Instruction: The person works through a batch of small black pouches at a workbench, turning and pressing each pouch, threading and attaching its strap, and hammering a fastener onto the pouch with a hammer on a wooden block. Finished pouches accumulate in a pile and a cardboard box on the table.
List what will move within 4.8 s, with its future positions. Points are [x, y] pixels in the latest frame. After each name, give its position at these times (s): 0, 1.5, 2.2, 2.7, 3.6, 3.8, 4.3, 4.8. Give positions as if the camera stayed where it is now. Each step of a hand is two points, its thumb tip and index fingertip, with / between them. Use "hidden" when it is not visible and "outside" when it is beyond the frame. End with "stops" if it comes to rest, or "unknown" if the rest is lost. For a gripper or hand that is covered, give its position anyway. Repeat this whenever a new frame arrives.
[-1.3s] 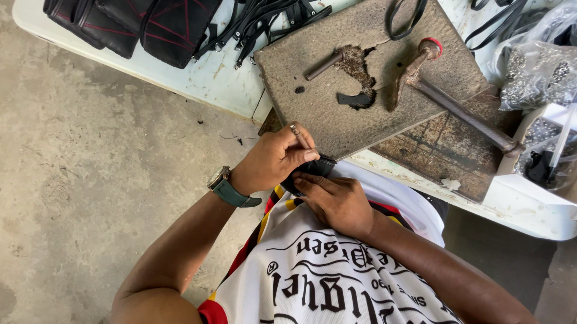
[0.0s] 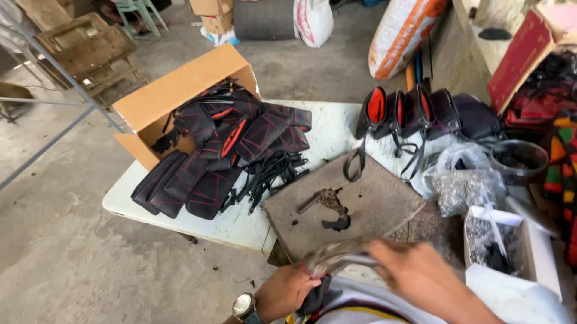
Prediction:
black pouch with red line pattern: [314, 295] [317, 292] [305, 301] [330, 236] [311, 204] [338, 203] [344, 206] [340, 208]
metal claw hammer: [356, 257] [429, 230] stops
thin metal hole punch: hidden [299, 267] [305, 209] [317, 189] stops
small black leather tab: [335, 223] [335, 223] [335, 223] [335, 223] [360, 209] [368, 217] [376, 223] hidden
left hand: [314, 282]/[318, 274] [313, 278]/[309, 274] [310, 223]/[301, 228] [323, 249]/[323, 216] [305, 220]/[284, 191] [322, 221]/[303, 190] [326, 223]/[308, 193] [321, 223]/[308, 193]
right hand: [383, 262]/[383, 251] [329, 309]/[310, 293] [324, 316]/[307, 304] [340, 257]/[346, 244] [362, 209]/[362, 206] [368, 211]/[364, 207] [376, 223]/[375, 215] [381, 214]/[381, 223]

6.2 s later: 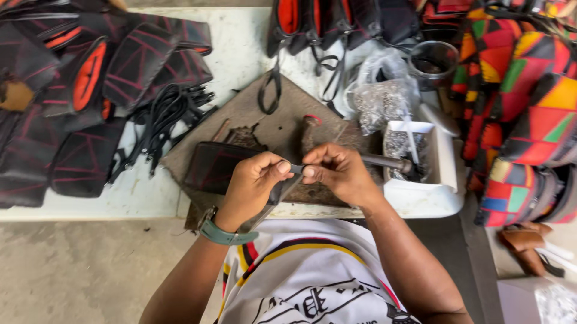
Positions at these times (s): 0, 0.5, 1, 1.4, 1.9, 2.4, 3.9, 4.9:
black pouch with red line pattern: [221, 167] [221, 167] [223, 167] [203, 148] [236, 165] [228, 166] [212, 152] [212, 133]
small black leather tab: [296, 168] [280, 126] [273, 124] stops
left hand: [286, 163]/[289, 167] [277, 122]/[278, 121] [280, 184]/[274, 154] [243, 164]/[247, 146] [253, 146]/[243, 131] [257, 150]/[236, 133] [244, 155]/[216, 143] [210, 128]/[177, 122]
right hand: [307, 168]/[308, 161] [394, 100]/[396, 96] [390, 103]/[392, 101] [397, 82]/[397, 83] [305, 156]/[301, 153] [282, 147]/[298, 134] [389, 87]/[395, 84] [388, 96]/[387, 96]

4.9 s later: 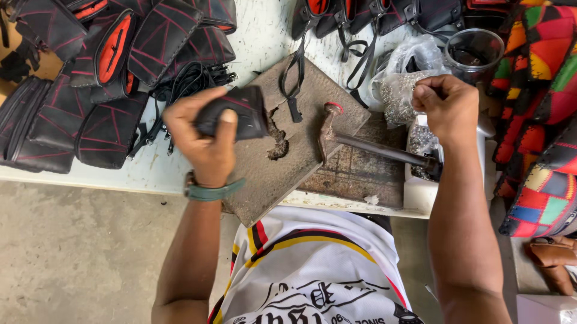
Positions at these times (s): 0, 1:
black pouch with red line pattern: [233, 114] [177, 128]
left hand: [229, 109]/[198, 101] [174, 127]/[139, 122]
right hand: [418, 87]/[417, 86] [270, 138]/[268, 134]

